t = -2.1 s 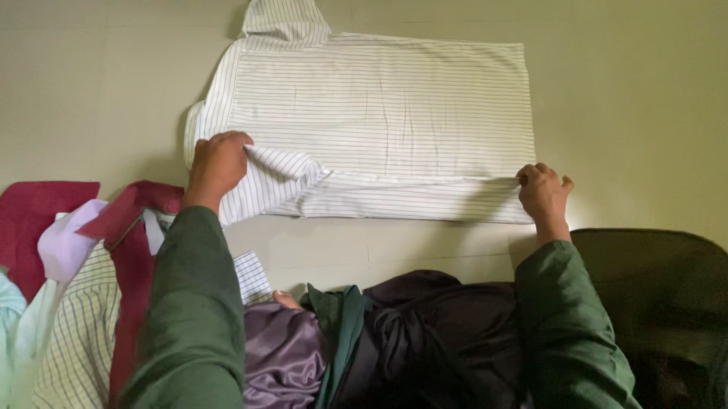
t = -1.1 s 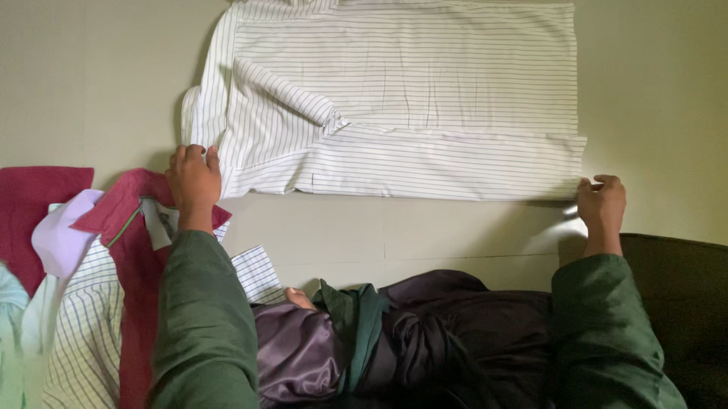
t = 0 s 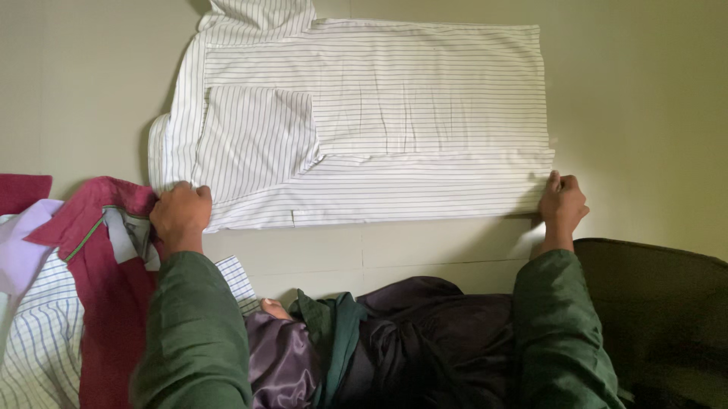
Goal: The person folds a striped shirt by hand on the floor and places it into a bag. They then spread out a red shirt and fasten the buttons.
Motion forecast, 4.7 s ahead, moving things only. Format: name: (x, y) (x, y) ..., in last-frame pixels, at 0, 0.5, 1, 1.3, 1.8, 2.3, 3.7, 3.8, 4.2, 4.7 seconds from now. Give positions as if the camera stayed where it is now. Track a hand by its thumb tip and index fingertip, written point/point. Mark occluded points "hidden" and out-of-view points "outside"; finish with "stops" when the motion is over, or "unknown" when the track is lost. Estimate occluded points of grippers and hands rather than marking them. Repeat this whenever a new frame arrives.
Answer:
left hand: (200, 188)/(188, 193) (220, 161)/(204, 161) (218, 164)/(229, 140) (221, 153)/(217, 128) (271, 179)/(269, 167) (289, 189)/(273, 162) stops
right hand: (553, 171)/(556, 182) (549, 168)/(559, 167) (545, 161)/(551, 156) (559, 150)/(564, 143) (433, 164)/(428, 153) (344, 191)/(353, 160) (357, 188)/(363, 159) (388, 182)/(395, 154) (482, 167)/(495, 144) (537, 166)/(555, 148)

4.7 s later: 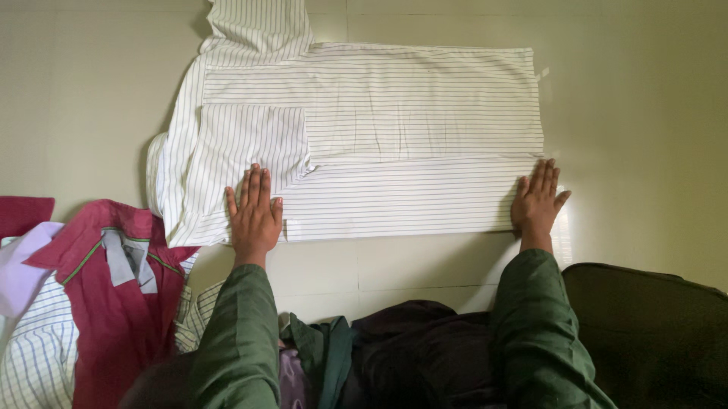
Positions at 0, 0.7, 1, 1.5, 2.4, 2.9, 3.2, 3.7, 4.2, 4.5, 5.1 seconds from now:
white striped shirt: (353, 141) (353, 141) (353, 141) (353, 141) (353, 141) (357, 164) (355, 159) (351, 155) (351, 148) stops
left hand: (280, 198)/(266, 170) (281, 198)/(267, 170) (281, 198)/(266, 170) (278, 197)/(263, 169) (287, 193)/(274, 164) (228, 198)/(217, 193) (215, 207)/(199, 197) (203, 213)/(201, 192) (348, 223)/(319, 193) (306, 201)/(265, 193) (255, 200)/(205, 198)
right hand: (525, 176)/(543, 159) (354, 194)/(360, 166) (425, 178)/(435, 153) (495, 170)/(510, 150) (353, 211)/(356, 180) stops

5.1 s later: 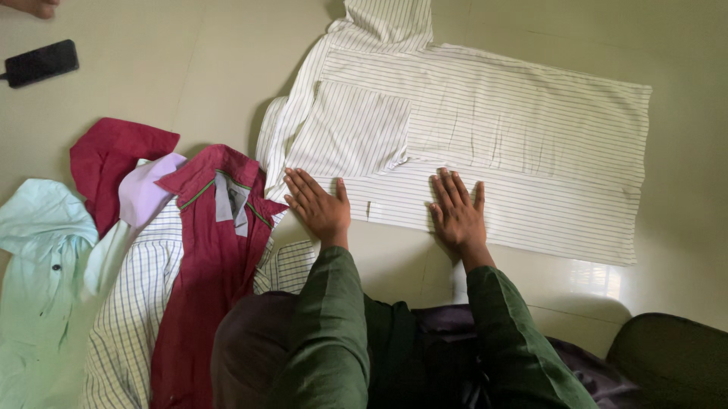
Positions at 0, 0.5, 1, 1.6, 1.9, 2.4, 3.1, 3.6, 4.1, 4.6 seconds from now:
white striped shirt: (453, 142) (453, 142) (453, 142) (453, 142) (453, 142) (453, 142) (468, 142) (456, 144) (445, 140) (446, 146)
right hand: (432, 203)/(436, 176) (430, 199)/(435, 171) (411, 191)/(428, 163) (503, 190)/(525, 168) (545, 191)/(568, 173) (580, 198)/(606, 186) (424, 118)/(433, 105) (399, 120)/(398, 88) (368, 170)/(373, 160) (349, 171)/(344, 162)

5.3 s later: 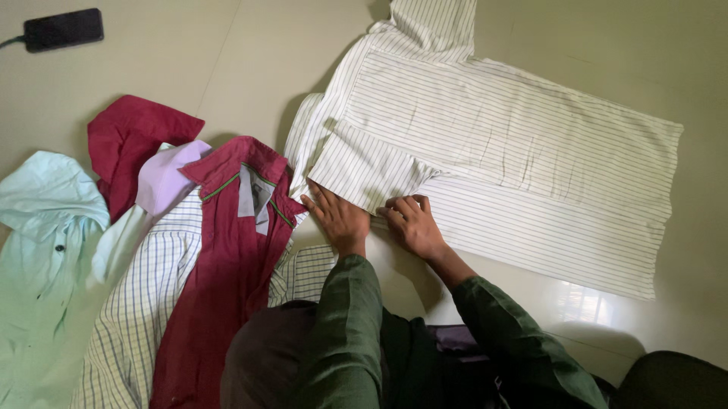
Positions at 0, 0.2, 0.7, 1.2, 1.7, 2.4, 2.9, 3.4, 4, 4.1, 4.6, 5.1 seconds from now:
left hand: (357, 192)/(326, 169) (357, 189)/(323, 170) (331, 187)/(311, 175) (380, 176)/(380, 156) (384, 174)/(372, 146) (343, 132)/(327, 104) (332, 133)/(320, 105) (330, 183)/(319, 172) (319, 183)/(311, 162) (340, 180)/(341, 162) (370, 182)/(358, 144) (357, 177)/(340, 138)
right hand: (390, 222)/(381, 207) (392, 218)/(385, 206) (404, 220)/(396, 211) (406, 191)/(402, 176) (398, 180)/(413, 155) (404, 188)/(412, 172) (398, 184)/(420, 163) (400, 183)/(419, 166) (399, 185)/(417, 164) stops

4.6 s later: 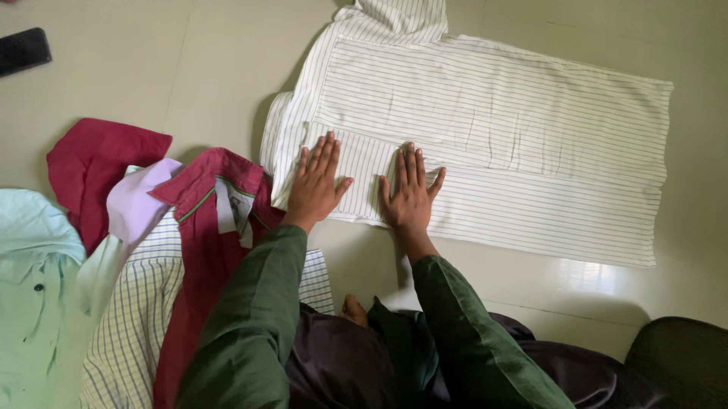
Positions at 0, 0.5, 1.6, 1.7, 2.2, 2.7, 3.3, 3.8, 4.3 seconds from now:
white striped shirt: (463, 140) (463, 140) (463, 140) (463, 140) (463, 140) (463, 140) (463, 140) (461, 175) (461, 209)
left hand: (353, 178)/(336, 140) (340, 174)/(318, 136) (338, 172)/(316, 136) (337, 172)/(314, 135) (362, 190)/(348, 152) (378, 236)/(358, 197) (436, 241)/(434, 201) (436, 258)/(445, 220) (439, 261)/(446, 221)
right hand: (383, 177)/(402, 150) (385, 180)/(406, 151) (565, 192)/(595, 174) (583, 195)/(612, 180) (534, 217)/(556, 191) (516, 253)/(537, 226) (512, 202)/(518, 194) (450, 88)/(453, 82) (443, 243)/(439, 223)

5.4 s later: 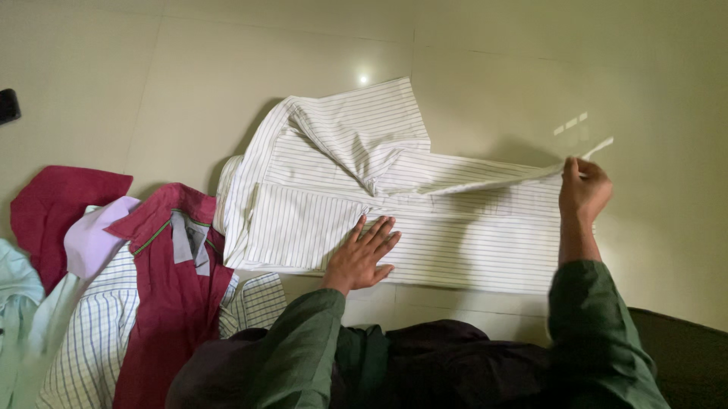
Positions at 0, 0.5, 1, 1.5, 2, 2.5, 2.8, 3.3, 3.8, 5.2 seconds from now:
white striped shirt: (409, 218) (404, 221) (399, 219) (402, 219) (411, 221) (402, 215) (403, 214) (392, 208) (401, 217) (403, 211)
left hand: (395, 268)/(399, 231) (396, 275)/(400, 239) (387, 162)/(379, 141) (321, 138)/(320, 133) (345, 167)/(320, 149) (321, 126)/(313, 119) (272, 121)/(255, 97) (231, 212)/(231, 212) (269, 140)/(239, 122) (339, 165)/(326, 142)
right hand: (571, 160)/(574, 163) (560, 241)/(569, 235) (577, 228)/(592, 220) (582, 233)/(585, 231) (577, 237)/(596, 235) (563, 233)/(594, 206) (567, 236)/(574, 215) (593, 229)/(589, 226) (603, 214)/(605, 203) (359, 173)/(363, 150)

